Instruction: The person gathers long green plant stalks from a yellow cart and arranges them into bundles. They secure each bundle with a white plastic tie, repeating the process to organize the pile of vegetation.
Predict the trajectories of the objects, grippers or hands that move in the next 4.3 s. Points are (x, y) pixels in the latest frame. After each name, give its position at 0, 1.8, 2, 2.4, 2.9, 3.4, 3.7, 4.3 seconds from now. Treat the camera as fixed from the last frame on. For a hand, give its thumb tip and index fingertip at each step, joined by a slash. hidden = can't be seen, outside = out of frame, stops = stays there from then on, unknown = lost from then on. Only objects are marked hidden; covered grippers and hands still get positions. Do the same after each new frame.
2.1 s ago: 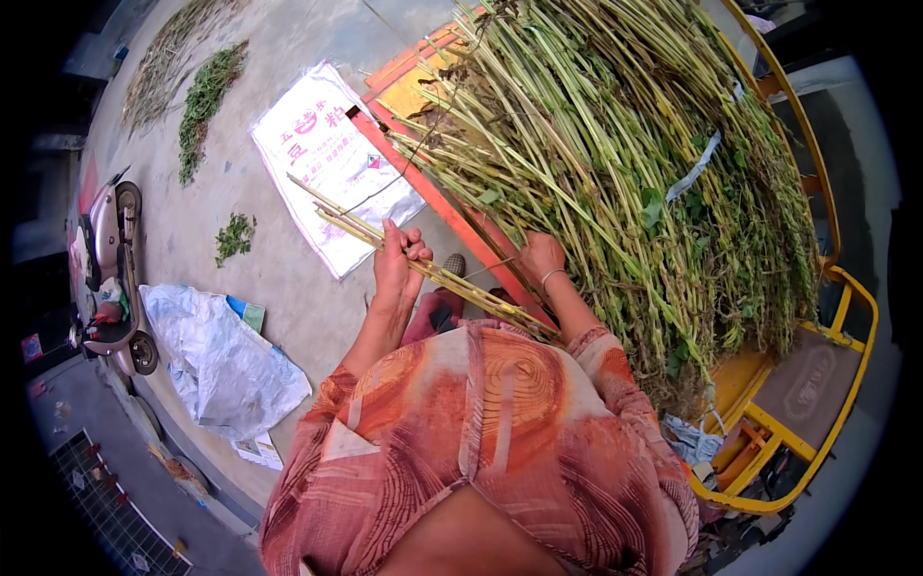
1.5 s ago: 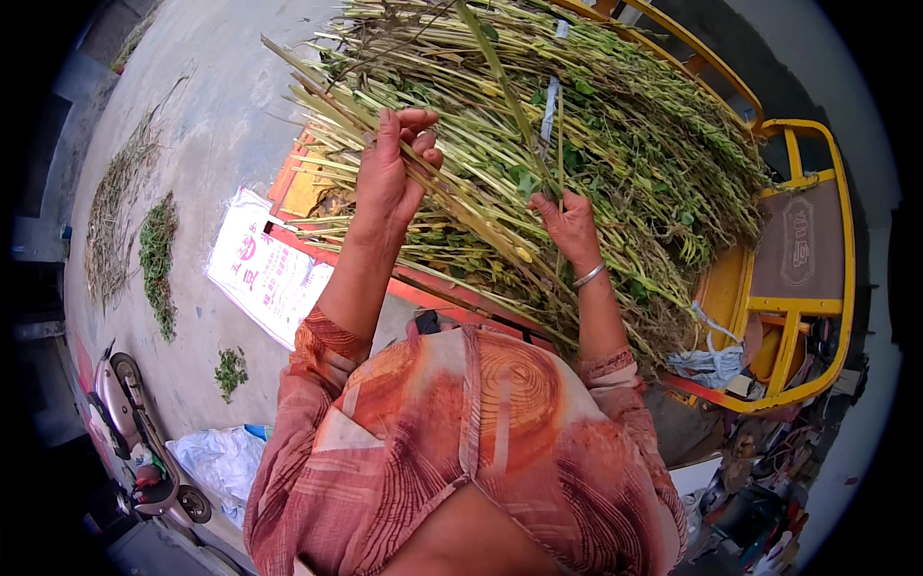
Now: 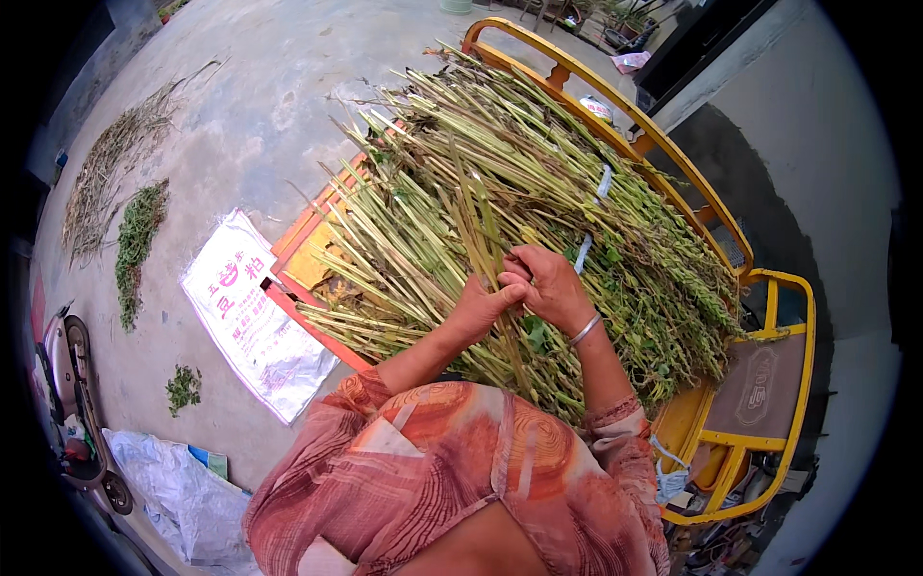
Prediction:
bunch of long green stalks: (498, 295) (527, 258) (528, 270) (511, 285) (500, 310) (478, 318) (467, 325) (528, 320)
thin twig with dry brown leaves: hidden (765, 368) (787, 465) hidden hidden hidden hidden hidden
left hand: (518, 281)/(525, 277) (532, 216)/(530, 219) (531, 215)/(530, 219) (510, 216)/(518, 225) (481, 216)/(488, 242) (450, 247)/(463, 268) (432, 260)/(448, 259) (504, 234)/(517, 252)
right hand: (507, 277)/(519, 260) (794, 375)/(799, 401) unknown

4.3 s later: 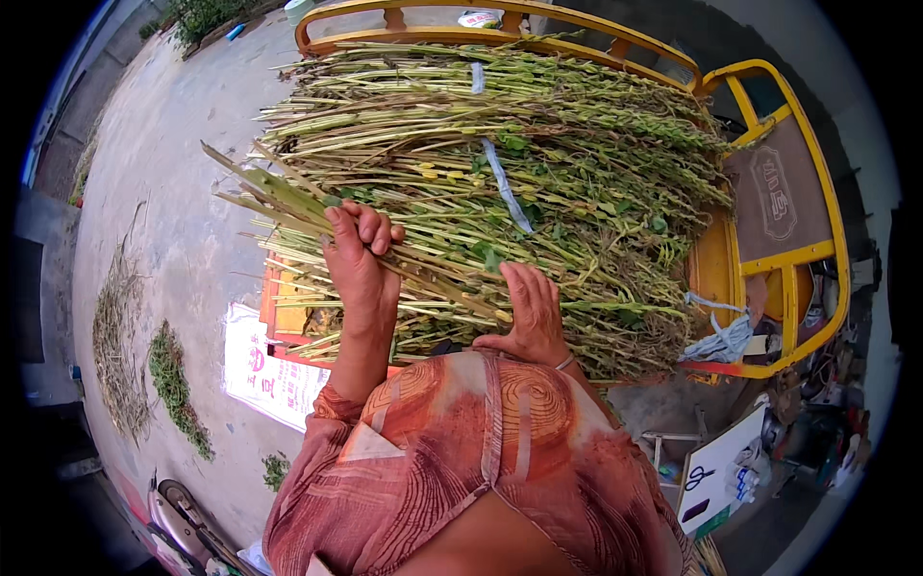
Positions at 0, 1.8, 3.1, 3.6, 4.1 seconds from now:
right hand: (478, 339)/(508, 264) (578, 354)/(576, 333) (559, 285)/(550, 278) (450, 306)/(455, 297) (591, 337)/(594, 338)

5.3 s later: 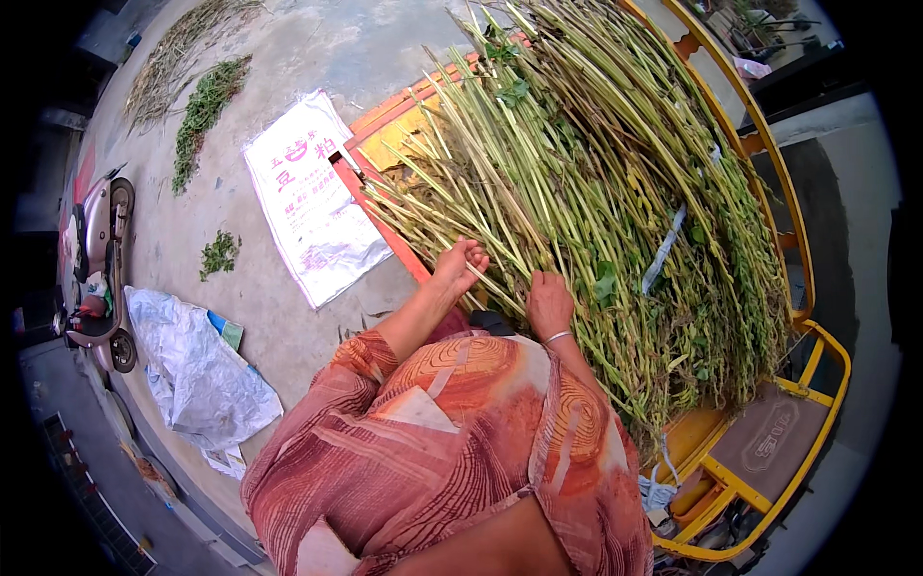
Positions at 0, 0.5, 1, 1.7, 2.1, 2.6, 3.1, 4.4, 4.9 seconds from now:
bunch of long green stalks: (473, 269) (485, 280) (473, 282) (488, 280) (481, 271) (495, 279) (499, 278) (512, 232) (515, 242)
single bent pale stalk: hidden hidden hidden hidden hidden hidden hidden (461, 32) (582, 64)
left hand: (461, 237)/(473, 242) (450, 232)/(470, 242) (455, 242)/(462, 243) (457, 219)/(467, 217) (467, 224)/(481, 222) (480, 225)/(488, 226) (468, 224)/(489, 216) (542, 269)/(559, 285) (546, 263)/(555, 284)
right hand: (535, 289)/(537, 285) (513, 298)/(519, 291) (517, 276)/(520, 271) (538, 309)/(532, 295) (507, 261)/(505, 248) (559, 265)/(563, 246) (562, 323)/(554, 305) (473, 59)/(471, 58) (588, 61)/(591, 61)

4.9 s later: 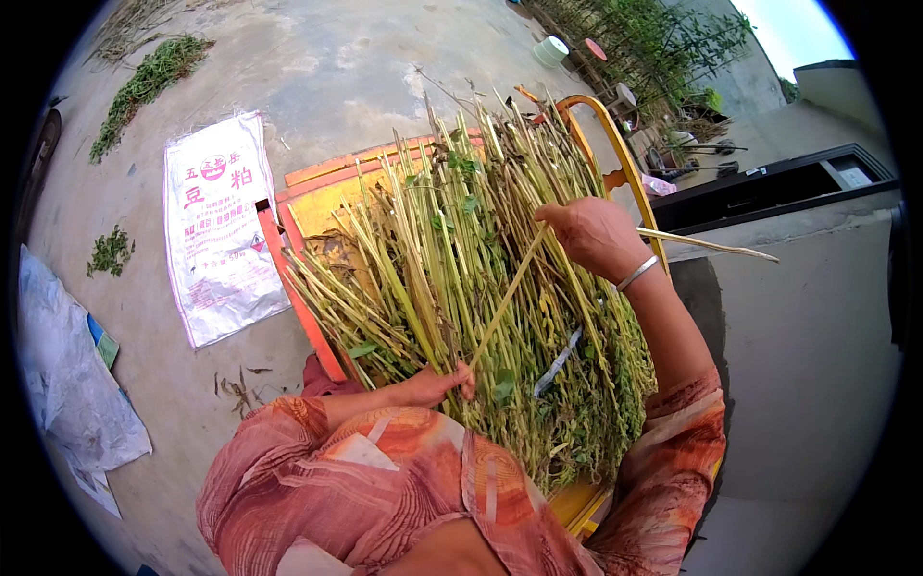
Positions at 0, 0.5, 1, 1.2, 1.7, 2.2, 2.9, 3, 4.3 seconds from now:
bunch of long green stalks: (437, 346) (448, 369) (441, 377) (452, 374) (448, 369) (413, 370) (394, 382) (394, 380) (414, 366)
single bent pale stalk: (555, 223) (613, 343) (724, 489) outside hidden hidden hidden hidden hidden
left hand: (464, 369)/(468, 386) (464, 355)/(457, 371) (433, 327)/(435, 339) (445, 319)/(446, 328) (439, 315)/(447, 321) (410, 343)/(424, 347) (396, 359)/(395, 356) (396, 355)/(396, 351) (413, 332)/(415, 322)
right hand: (562, 223)/(563, 222) (549, 358)/(555, 357) (699, 407)/(697, 413) (553, 541)/(558, 544) (469, 411)/(478, 402) (428, 371)/(433, 365) (441, 359)/(454, 340) (443, 359)/(454, 340) (457, 383)/(461, 373)

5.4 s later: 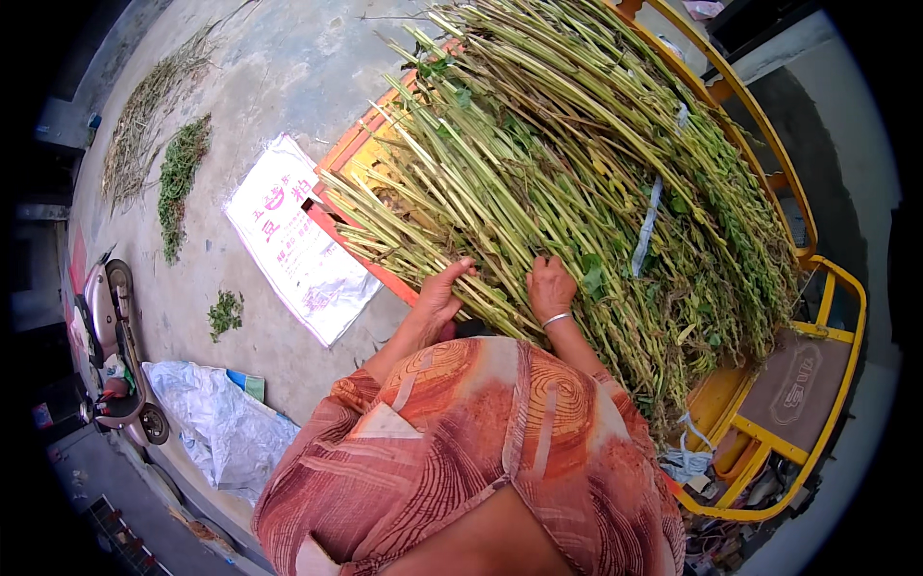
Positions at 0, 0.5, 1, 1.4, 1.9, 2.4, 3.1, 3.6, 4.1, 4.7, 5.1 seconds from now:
bunch of long green stalks: (483, 298) (495, 295) (489, 287) (495, 291) (499, 292) (490, 292) (489, 288) (490, 284) (611, 319) (733, 332) (571, 131)
left hand: (465, 262)/(470, 259) (485, 267)/(488, 254) (495, 270)/(500, 262) (494, 269)/(501, 267) (486, 262)/(494, 250) (461, 248)/(469, 246) (458, 251)/(469, 242) (466, 239)/(476, 235) (608, 206)/(591, 195) unknown
right hand: (539, 270)/(541, 270) (533, 292)/(540, 287) (505, 267)/(505, 259) (512, 272)/(515, 266) (532, 300)/(537, 297) (535, 306)/(538, 300) (513, 280)/(510, 272) (521, 287)/(516, 286) (567, 392)/(594, 375) (610, 363)/(606, 351) (649, 396)/(646, 379)

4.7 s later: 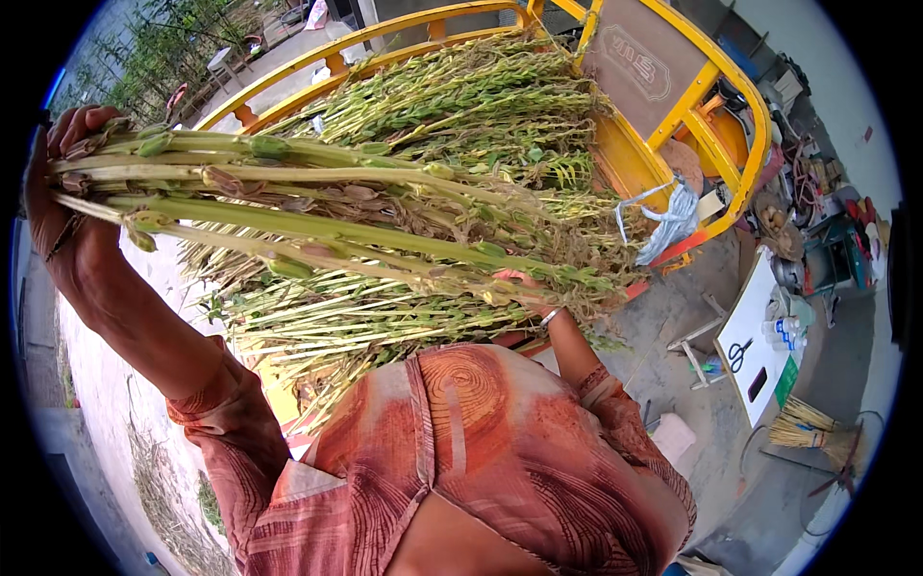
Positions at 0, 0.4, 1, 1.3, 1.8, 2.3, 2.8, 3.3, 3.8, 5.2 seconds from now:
bunch of long green stalks: (339, 213) (293, 232) (301, 207) (306, 155) (227, 44) (234, 4) (226, 153) (249, 162) (258, 162) (302, 151)
bundle of bluish-white plastic ties: (671, 222) (671, 222) (671, 222) (671, 222) (668, 214) (680, 207) (675, 221) (769, 267) (812, 269) hidden
right hand: (506, 275)/(494, 274) (577, 239)/(561, 235) (625, 235)/(637, 234) (590, 197)/(594, 193) (689, 208)/(686, 215) (660, 211)/(681, 239) (676, 229)/(679, 231) (805, 281)/(804, 264) (830, 244)/(832, 248) (411, 129)/(386, 74)

